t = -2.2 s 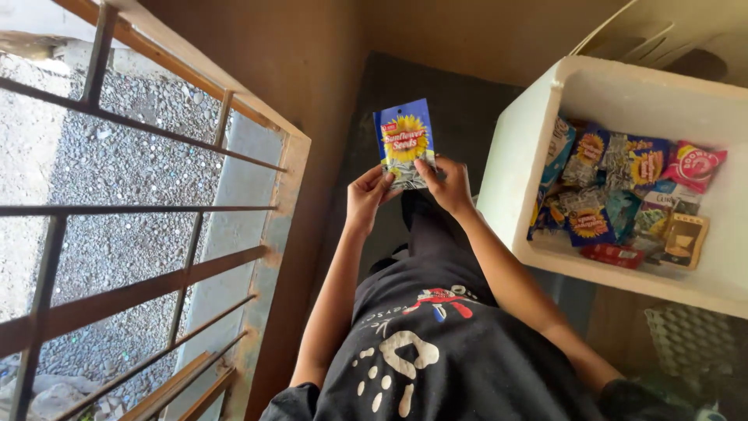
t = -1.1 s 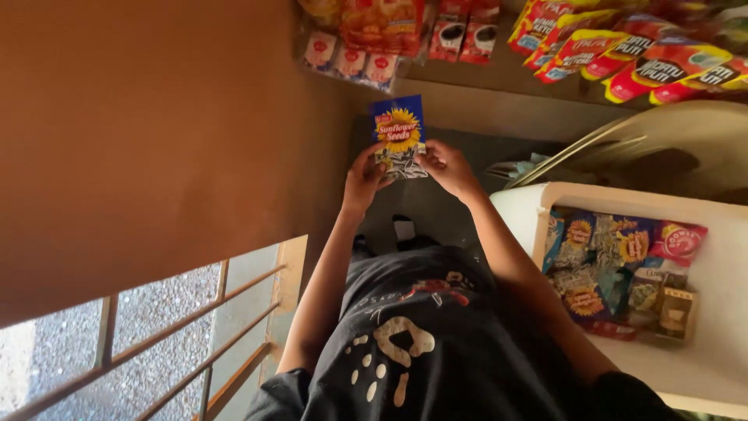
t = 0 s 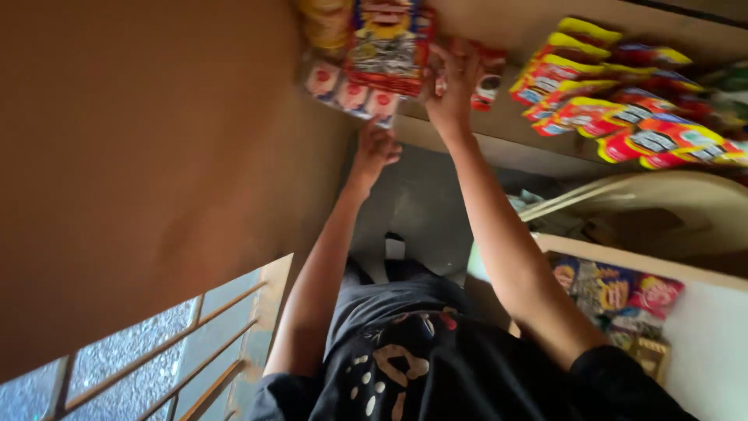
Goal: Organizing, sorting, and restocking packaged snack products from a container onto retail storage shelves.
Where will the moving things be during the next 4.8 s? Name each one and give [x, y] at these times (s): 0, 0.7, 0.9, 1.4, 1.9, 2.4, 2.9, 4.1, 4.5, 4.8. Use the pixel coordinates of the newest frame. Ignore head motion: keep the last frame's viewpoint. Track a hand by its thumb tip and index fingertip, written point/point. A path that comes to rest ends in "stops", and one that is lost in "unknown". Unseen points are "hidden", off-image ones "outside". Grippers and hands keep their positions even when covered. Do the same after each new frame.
blue sunflower seeds packet: [387, 33] [387, 33] [387, 33] [387, 33] [387, 33] [387, 33] [380, 18] [389, 104] [400, 86] [401, 91]
red coffee sachet: hidden [451, 59] [457, 56] [471, 30] [469, 18] [478, 30] hidden hidden hidden [372, 10]
red coffee sachet: [489, 80] [483, 71] [486, 83] [498, 89] [467, 53] [456, 47] [461, 40] [394, 5] [386, 3] [420, 17]
left hand: [391, 136]/[381, 117] [446, 96]/[457, 67] [445, 88]/[444, 59] [459, 70]/[463, 42] [457, 83]/[445, 44] [469, 66]/[432, 44] [390, 50]/[349, 18] [355, 120]/[366, 106] [374, 94]/[386, 82] [374, 90]/[380, 82]
right hand: [431, 70]/[437, 44] [472, 90]/[482, 72] [472, 95]/[503, 72] [486, 109]/[518, 87] [465, 71]/[490, 46] [459, 76]/[481, 42] [456, 54]/[459, 37] [388, 2]/outside outside [425, 11]/[438, 5]

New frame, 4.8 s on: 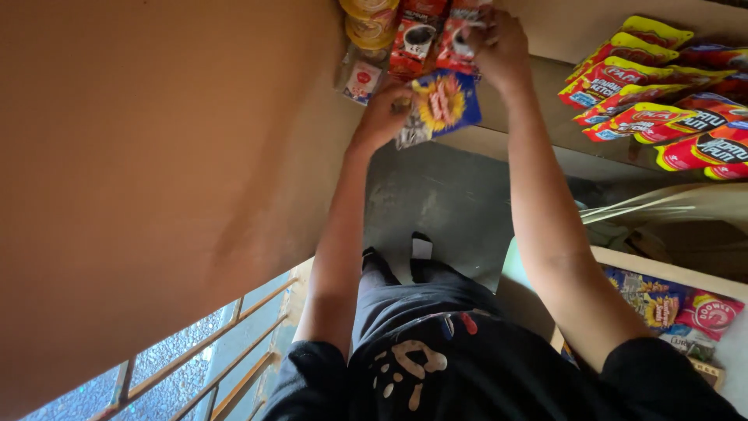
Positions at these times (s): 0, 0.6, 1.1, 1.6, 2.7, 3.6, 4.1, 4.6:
blue sunflower seeds packet: [437, 108] [453, 126] [557, 36] [522, 39] [514, 45] hidden hidden hidden
left hand: [408, 105]/[415, 98] [416, 144]/[428, 131] [488, 144]/[501, 123] [509, 117]/[514, 93] [520, 110]/[521, 62] [479, 261]/[489, 232] [569, 327]/[588, 315] [573, 331]/[576, 311]
right hand: [467, 25]/[481, 18] [518, 53]/[519, 47] [576, 42]/[579, 25] [557, 21]/[564, 13] [539, 60]/[546, 29] [501, 269]/[499, 246] [599, 345]/[609, 328] [629, 370]/[629, 350]

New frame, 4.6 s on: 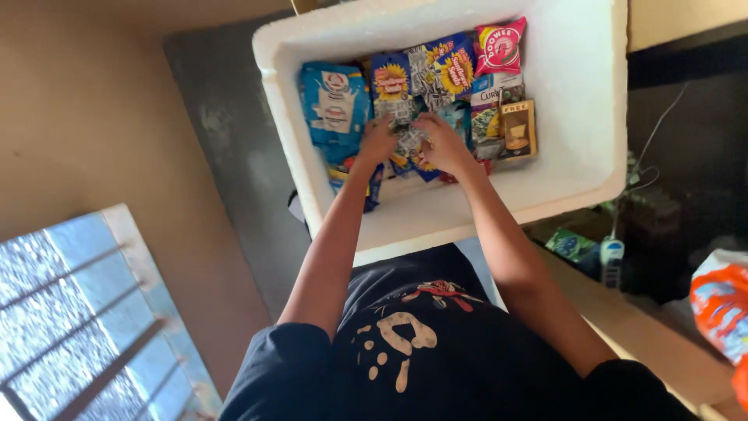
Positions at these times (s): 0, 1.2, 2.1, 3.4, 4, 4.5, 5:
blue sunflower seeds packet: [393, 89] [373, 76] outside hidden hidden hidden hidden
blue sunflower seeds packet: [442, 68] [442, 68] [442, 68] [442, 68] [406, 54] [377, 58] [203, 10]
left hand: [397, 134]/[393, 114] [353, 133]/[327, 110] outside [323, 59]/[323, 28] [383, 96]/[386, 81] [375, 81]/[376, 73] [214, 70]/[210, 42]
right hand: [424, 142]/[415, 123] [383, 101]/[366, 87] outside [315, 45]/[308, 13] [396, 108]/[391, 90] [388, 118]/[383, 96] outside

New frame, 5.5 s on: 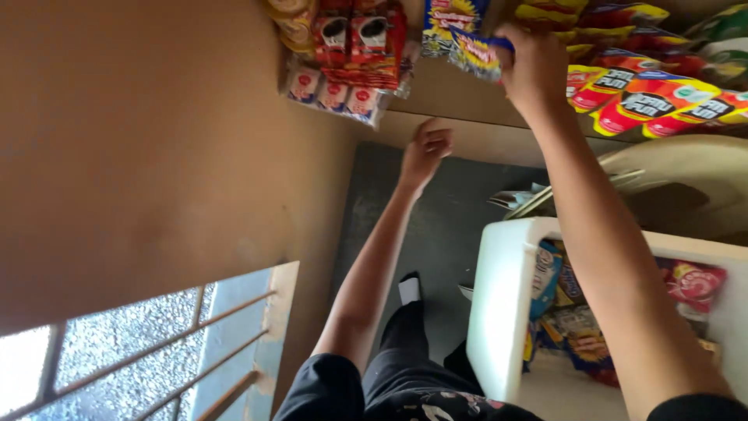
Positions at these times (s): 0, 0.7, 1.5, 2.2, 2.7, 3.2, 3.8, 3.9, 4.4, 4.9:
blue sunflower seeds packet: [479, 55] [450, 46] hidden hidden hidden [431, 55] hidden hidden hidden hidden
blue sunflower seeds packet: [657, 289] [657, 289] [657, 289] [643, 287] [584, 259] [474, 81] [444, 43] [437, 39] [444, 38] [444, 38]
left hand: [447, 146]/[436, 120] [464, 104]/[463, 87] [632, 265]/[638, 249] [575, 285]/[581, 287] [573, 266]/[571, 250] [430, 158]/[434, 142] [428, 74]/[443, 68] [415, 64]/[430, 53] [408, 71]/[421, 68] [594, 259]/[609, 249]
right hand: [494, 48]/[499, 36] [480, 33]/[473, 13] [645, 258]/[664, 245] [657, 336]/[661, 300] [649, 278]/[653, 263] [493, 76]/[497, 66] [463, 35]/[459, 22] [455, 35]/[453, 6] [473, 87]/[458, 63] [626, 268]/[625, 252]

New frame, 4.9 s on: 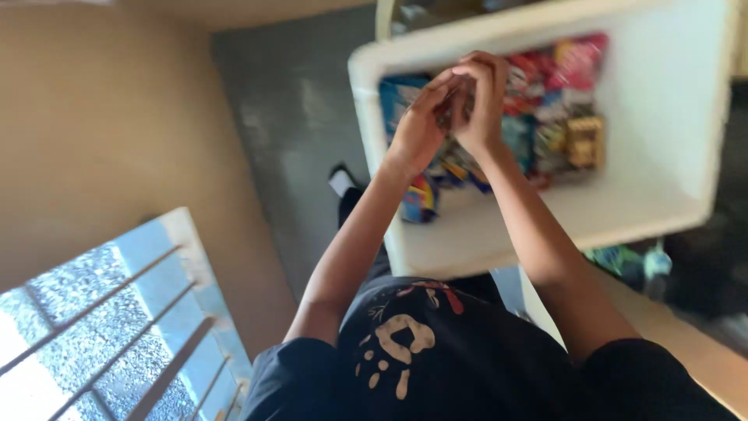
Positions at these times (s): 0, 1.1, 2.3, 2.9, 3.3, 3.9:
blue sunflower seeds packet: [465, 167] [491, 167] [176, 89] outside outside outside
left hand: [439, 90]/[452, 71] [472, 155]/[463, 126] [151, 91]/[153, 76] outside outside outside
right hand: [465, 87]/[455, 69] [521, 164]/[511, 166] [186, 58]/[218, 55] outside outside outside

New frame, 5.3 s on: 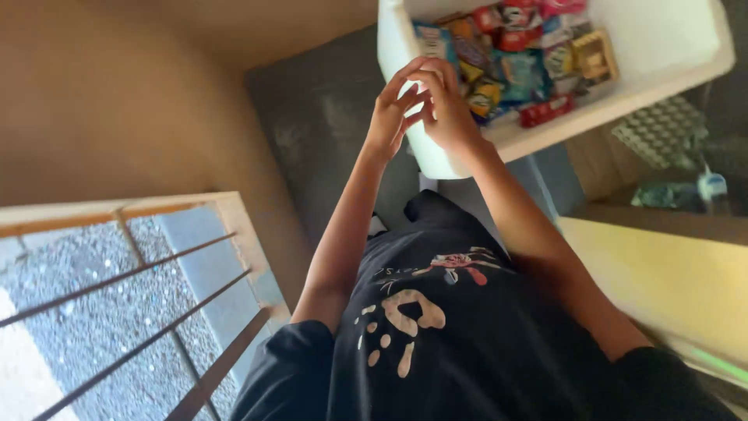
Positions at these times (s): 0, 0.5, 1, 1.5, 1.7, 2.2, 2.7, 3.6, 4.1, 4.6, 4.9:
light blue Alaska sachet: hidden hidden hidden [501, 150] [538, 129] [605, 72] [546, 55] [322, 106] [202, 50] outside outside
yellow snack packet: hidden [431, 127] [463, 123] [495, 119] [532, 101] [582, 73] [561, 39] [561, 39] [561, 39] [561, 39] hidden
left hand: [412, 90]/[416, 60] [484, 116]/[482, 95] [489, 122]/[471, 98] [499, 109]/[483, 87] [507, 112]/[487, 97] [552, 109]/[542, 104] [516, 45]/[521, 30] [322, 102]/[319, 93] [191, 45]/[206, 43] outside [141, 4]/outside
right hand: [427, 104]/[412, 77] [537, 94]/[530, 82] [524, 113]/[511, 108] [491, 132]/[491, 114] [542, 116]/[530, 101] [619, 69]/[632, 31] [583, 77]/[560, 62] [309, 83]/[305, 74] [211, 29]/[206, 28] outside outside

